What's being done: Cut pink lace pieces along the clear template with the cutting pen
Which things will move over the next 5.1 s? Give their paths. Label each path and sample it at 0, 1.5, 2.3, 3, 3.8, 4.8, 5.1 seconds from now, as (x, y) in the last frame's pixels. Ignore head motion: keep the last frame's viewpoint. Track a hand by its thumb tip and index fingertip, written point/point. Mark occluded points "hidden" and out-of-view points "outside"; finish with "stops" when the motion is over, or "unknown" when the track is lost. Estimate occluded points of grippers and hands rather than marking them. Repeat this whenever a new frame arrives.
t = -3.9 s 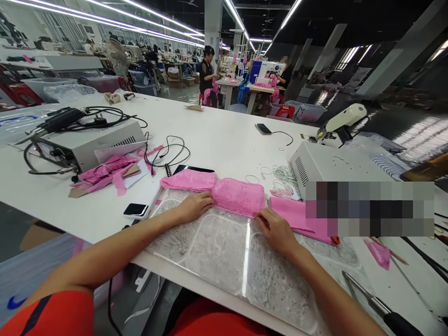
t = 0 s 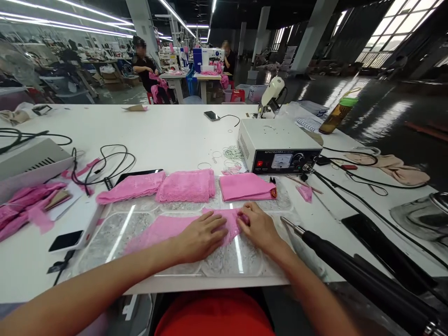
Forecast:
pink lace piece: (230, 225) (230, 240) (230, 240) hidden hidden hidden hidden
plain pink fabric piece: hidden (247, 186) (237, 215) (235, 232) (234, 229) (172, 249) (179, 242)
plain pink fabric piece: hidden hidden (233, 218) (231, 235) (227, 241) stops
left hand: (223, 241)/(228, 234) (235, 193)/(228, 195) (217, 222)/(217, 230) (209, 245)/(202, 258) (207, 241)/(208, 250) (167, 218)/(165, 232) (152, 233)/(154, 234)
right hand: (240, 217)/(238, 215) (274, 220)/(270, 215) (252, 223)/(248, 222) (252, 249)/(247, 250) (254, 237)/(249, 237) (157, 239)/(148, 244) (214, 220)/(210, 220)

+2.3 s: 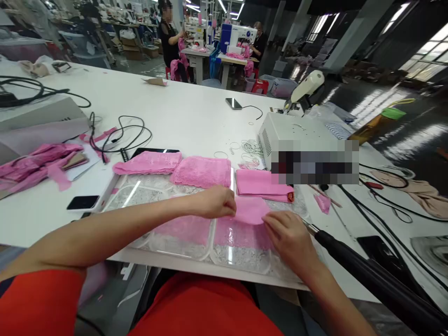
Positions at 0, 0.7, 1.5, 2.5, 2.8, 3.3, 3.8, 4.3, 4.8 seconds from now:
plain pink fabric piece: (250, 209) (245, 225) (244, 221) (183, 229) (189, 223) (176, 212) stops
plain pink fabric piece: (250, 212) (245, 228) (240, 233) (240, 233) (240, 233) (245, 227) (252, 224) (256, 223) (261, 223)
left hand: (232, 212)/(231, 220) (220, 233)/(213, 243) (219, 228)/(219, 237) (183, 198)/(178, 211) (165, 210)/(167, 211) (220, 227)/(227, 223) (227, 210)/(222, 214) (234, 213)/(238, 210) (235, 232)/(249, 224)
right hand: (267, 220)/(262, 218) (264, 245)/(258, 245) (266, 234)/(261, 233) (173, 218)/(163, 221) (229, 209)/(224, 209) (279, 226)/(274, 224) (287, 234)/(286, 238) (291, 238)/(289, 239) (291, 241)/(288, 243)

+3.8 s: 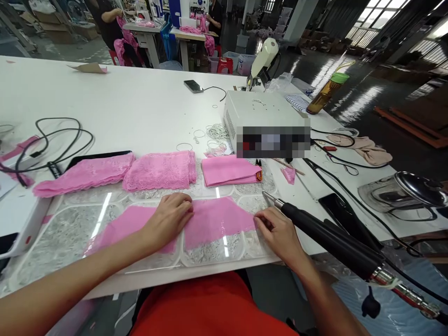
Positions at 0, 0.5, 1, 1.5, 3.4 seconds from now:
left hand: (192, 210)/(190, 215) (200, 211)/(206, 206) (205, 230)/(220, 218) (223, 233)/(239, 226) (240, 237)/(257, 232)
right hand: (257, 217)/(256, 222) (260, 221)/(259, 222) (261, 223)/(258, 227) (265, 232)/(256, 225) (301, 228)/(320, 211)

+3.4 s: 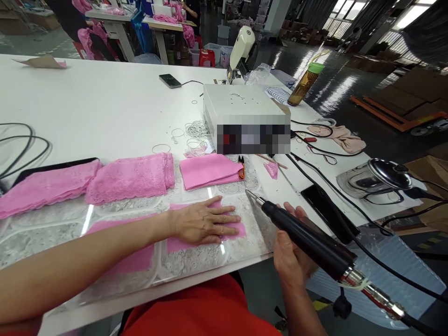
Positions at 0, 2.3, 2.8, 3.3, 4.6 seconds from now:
black cutting pen: (308, 240) hidden hidden (262, 255) (221, 257)
left hand: (223, 243)/(240, 235) (177, 245)/(192, 240) (175, 246)/(190, 238) (176, 247)/(190, 238) (179, 248)/(191, 240)

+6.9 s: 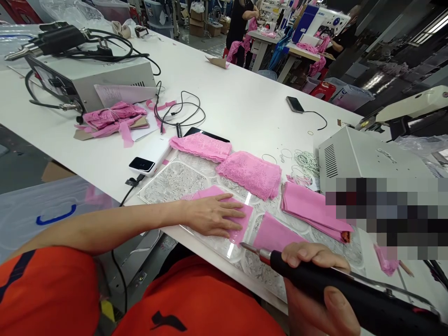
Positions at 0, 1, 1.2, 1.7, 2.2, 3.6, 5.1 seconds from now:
black cutting pen: (350, 293) (287, 254) (269, 241) (265, 237) hidden (220, 220) (344, 242)
left hand: (229, 238)/(240, 231) (180, 200)/(193, 203) (187, 211)/(188, 202) (178, 196)/(182, 206) (173, 197)/(192, 204) (171, 204)/(192, 213) (234, 227)/(243, 211)
right hand: (330, 291)/(316, 265) (292, 257)/(285, 239) (261, 237)/(256, 221) (256, 233)/(251, 216) unknown

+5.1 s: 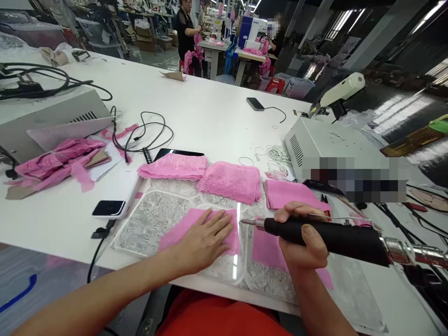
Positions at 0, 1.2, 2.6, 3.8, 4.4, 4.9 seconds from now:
black cutting pen: (329, 238) (316, 228) (241, 211) (229, 220) stops
left hand: (230, 246)/(235, 226) (230, 246)/(237, 227) (195, 261)/(199, 240) (171, 280)/(177, 260) (168, 286)/(173, 269) (167, 285)/(172, 270)
right hand: (303, 227)/(298, 213) (289, 214)/(288, 205) (221, 204)/(222, 198) (211, 212)/(210, 207) stops

